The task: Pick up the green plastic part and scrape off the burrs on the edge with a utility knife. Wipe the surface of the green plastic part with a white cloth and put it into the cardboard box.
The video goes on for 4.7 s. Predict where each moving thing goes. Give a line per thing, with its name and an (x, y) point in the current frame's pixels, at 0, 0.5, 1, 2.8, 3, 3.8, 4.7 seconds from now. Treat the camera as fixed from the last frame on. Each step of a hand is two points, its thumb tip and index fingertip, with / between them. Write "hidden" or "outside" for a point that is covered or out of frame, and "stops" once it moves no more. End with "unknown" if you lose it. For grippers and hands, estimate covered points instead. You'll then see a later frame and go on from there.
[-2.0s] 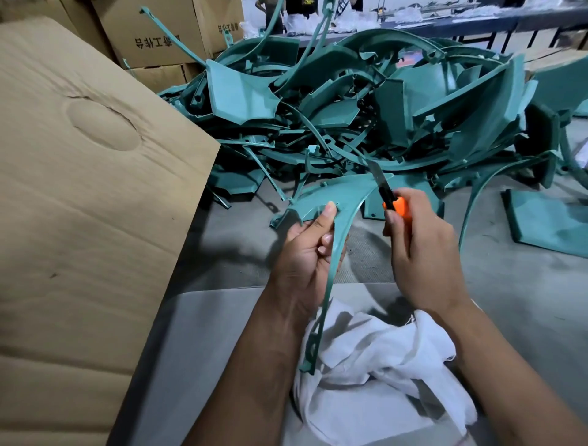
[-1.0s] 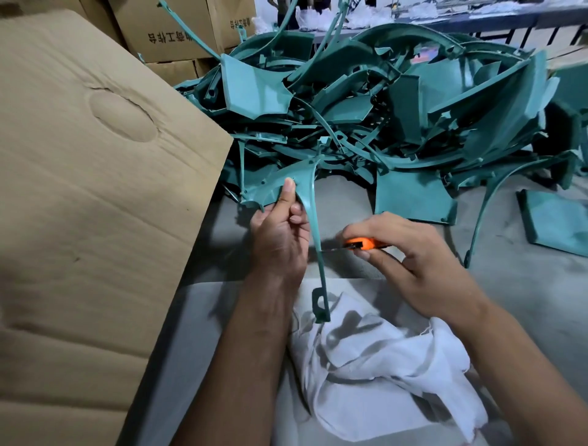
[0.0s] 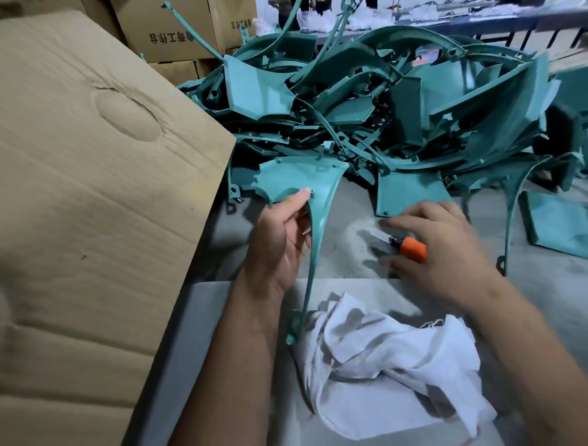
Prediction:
green plastic part: (301, 181) (300, 191) (320, 182) (375, 191) (370, 191) (409, 170) (393, 174)
orange utility knife: (412, 248) (499, 283) stops
white cloth: (390, 368) (387, 369) (355, 256) hidden (441, 210) (399, 230) (394, 235)
left hand: (311, 192)/(316, 197) (306, 206)/(312, 207) (333, 222)/(327, 222) (362, 227)/(368, 215) (360, 230)/(368, 221) (339, 212)/(348, 205) (360, 209)/(367, 200)
right hand: (378, 260)/(379, 228) (359, 339)/(351, 328) (375, 224)/(359, 224) unknown

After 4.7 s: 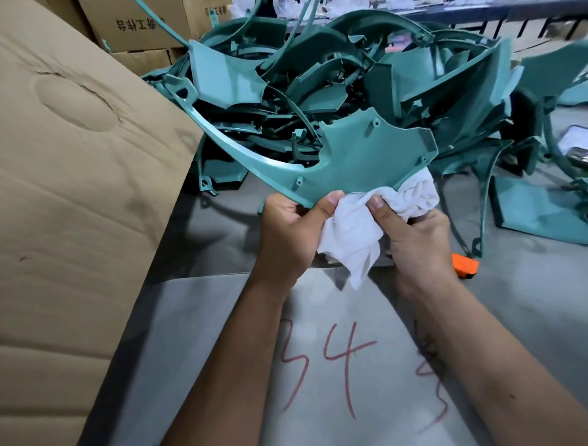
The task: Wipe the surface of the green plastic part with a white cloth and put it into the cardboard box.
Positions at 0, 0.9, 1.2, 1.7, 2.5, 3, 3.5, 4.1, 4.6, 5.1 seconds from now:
green plastic part: (363, 161) (325, 186) (322, 188) (317, 186) (317, 192) (322, 179) (317, 202) (317, 202) (318, 207) (331, 223)
white cloth: (367, 223) (403, 199) (378, 218) (368, 219) (373, 221) (379, 206) (373, 179) (372, 213) (380, 196) (374, 260)
left hand: (332, 197)/(338, 188) (303, 195)/(311, 179) (299, 196)/(303, 178) (292, 182)/(288, 171) (311, 191)/(305, 186) (288, 184)/(296, 190) (272, 179)/(279, 194) (274, 178)/(278, 197) (283, 181)/(296, 213) (307, 184)/(295, 228)
right hand: (373, 199)/(371, 198) (409, 184)/(405, 186) (385, 196)/(376, 210) (365, 204)/(362, 224) (362, 215)/(357, 202) (384, 182)/(370, 185) (380, 208)/(365, 171) (349, 219)/(355, 209) (391, 181)/(372, 202) (350, 200)/(350, 236)

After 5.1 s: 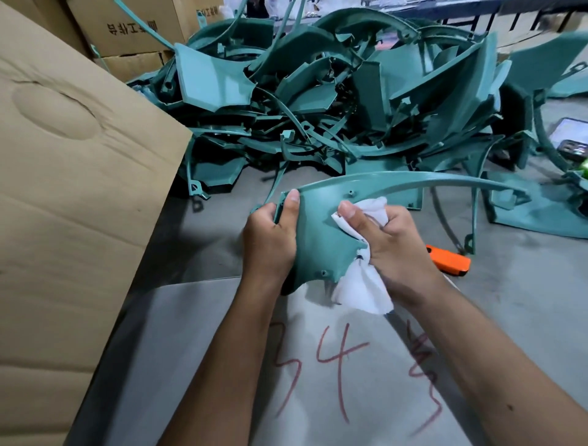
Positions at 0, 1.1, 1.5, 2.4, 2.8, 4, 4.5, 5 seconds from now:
green plastic part: (322, 225) (304, 220) (268, 225) (309, 236) (275, 222) outside outside hidden
white cloth: (363, 262) (401, 195) (403, 162) (346, 210) (418, 204) (198, 287) stops
left hand: (295, 187)/(285, 231) (274, 195)/(284, 228) (243, 190)/(245, 229) (283, 184)/(277, 212) (215, 176)/(227, 213) outside/(7, 141) unknown
right hand: (337, 202)/(340, 238) (433, 162)/(420, 179) (444, 158)/(415, 159) (337, 209)/(337, 206) (437, 163)/(436, 200) outside outside (177, 91)/(166, 112)

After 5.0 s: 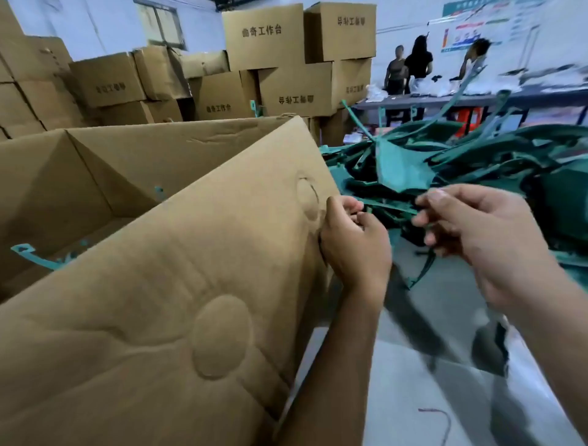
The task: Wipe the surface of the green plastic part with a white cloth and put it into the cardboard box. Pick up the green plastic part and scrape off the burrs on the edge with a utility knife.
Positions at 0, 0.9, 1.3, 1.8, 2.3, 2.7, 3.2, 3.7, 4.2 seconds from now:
white cloth: (533, 386) (555, 368) (434, 315) (427, 311) stops
green plastic part: hidden (585, 294) (543, 291) (557, 297) (490, 305) (498, 303) (530, 315) (571, 316) hidden
left hand: (359, 220)/(358, 206) (484, 309)/(499, 301) (375, 288)/(380, 279) (484, 285)/(474, 290) (429, 291)/(442, 275) (430, 275)/(441, 266) (460, 285)/(445, 263) (514, 299)/(517, 296) (505, 299)/(511, 315)
right hand: (430, 195)/(421, 210) (587, 317)/outside (570, 324)/(579, 331) (585, 327)/outside outside/(585, 339) (554, 315)/(569, 324) outside outside (551, 274)/outside

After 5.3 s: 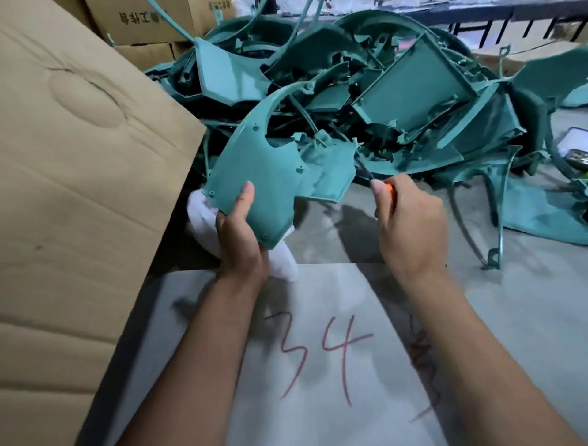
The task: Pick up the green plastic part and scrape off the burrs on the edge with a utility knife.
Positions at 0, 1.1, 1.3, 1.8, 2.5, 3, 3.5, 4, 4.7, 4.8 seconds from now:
orange utility knife: (386, 189) (353, 195) (327, 210) (342, 201) (354, 190) (355, 187) (344, 183) (396, 178) (336, 199) (338, 198)
green plastic part: (257, 179) (280, 186) (281, 187) (285, 185) (285, 186) (287, 184) (286, 184) (276, 166) (284, 179) (283, 178)
left hand: (251, 188)/(248, 176) (275, 190)/(280, 183) (276, 188)/(277, 181) (279, 189)/(288, 182) (285, 189)/(288, 181) (287, 190)/(289, 184) (288, 192)/(289, 185) (269, 177)/(277, 162) (282, 186)/(292, 187) (286, 187)/(294, 189)
right hand: (377, 177)/(385, 200) (366, 184)/(359, 202) (330, 198)/(331, 212) (339, 191)/(340, 193) (364, 182)/(354, 189) (362, 181)/(353, 190) (356, 182)/(350, 192) (390, 176)/(387, 176) (339, 196)/(341, 201) (341, 196)/(342, 203)

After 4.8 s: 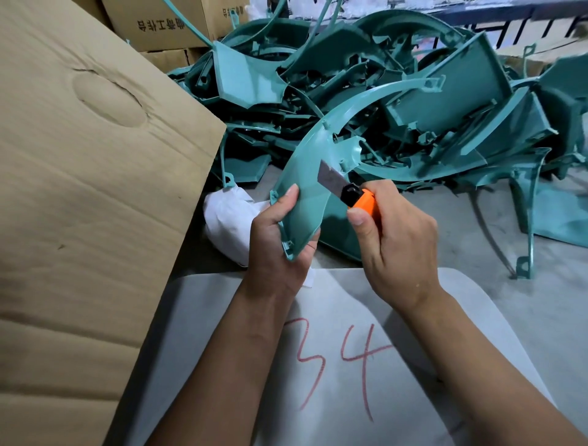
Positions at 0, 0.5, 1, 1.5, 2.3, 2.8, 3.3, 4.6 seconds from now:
orange utility knife: (364, 201) (363, 204) (369, 204) (383, 200) (346, 233) (349, 230) (376, 215) (370, 211)
green plastic part: (311, 179) (309, 180) (310, 177) (315, 179) (297, 176) (298, 175) (315, 177) (332, 185)
left hand: (303, 189)/(312, 192) (300, 192)/(303, 198) (300, 190)/(318, 184) (305, 193)/(310, 190) (280, 186)/(281, 172) (284, 182)/(283, 168) (298, 190)/(299, 177) (319, 201)/(331, 204)
right hand: (362, 199)/(361, 206) (365, 201)/(362, 208) (371, 200)/(368, 206) (381, 192)/(386, 201) (323, 229)/(349, 241) (344, 214)/(356, 242) (373, 201)/(380, 227) (379, 190)/(368, 221)

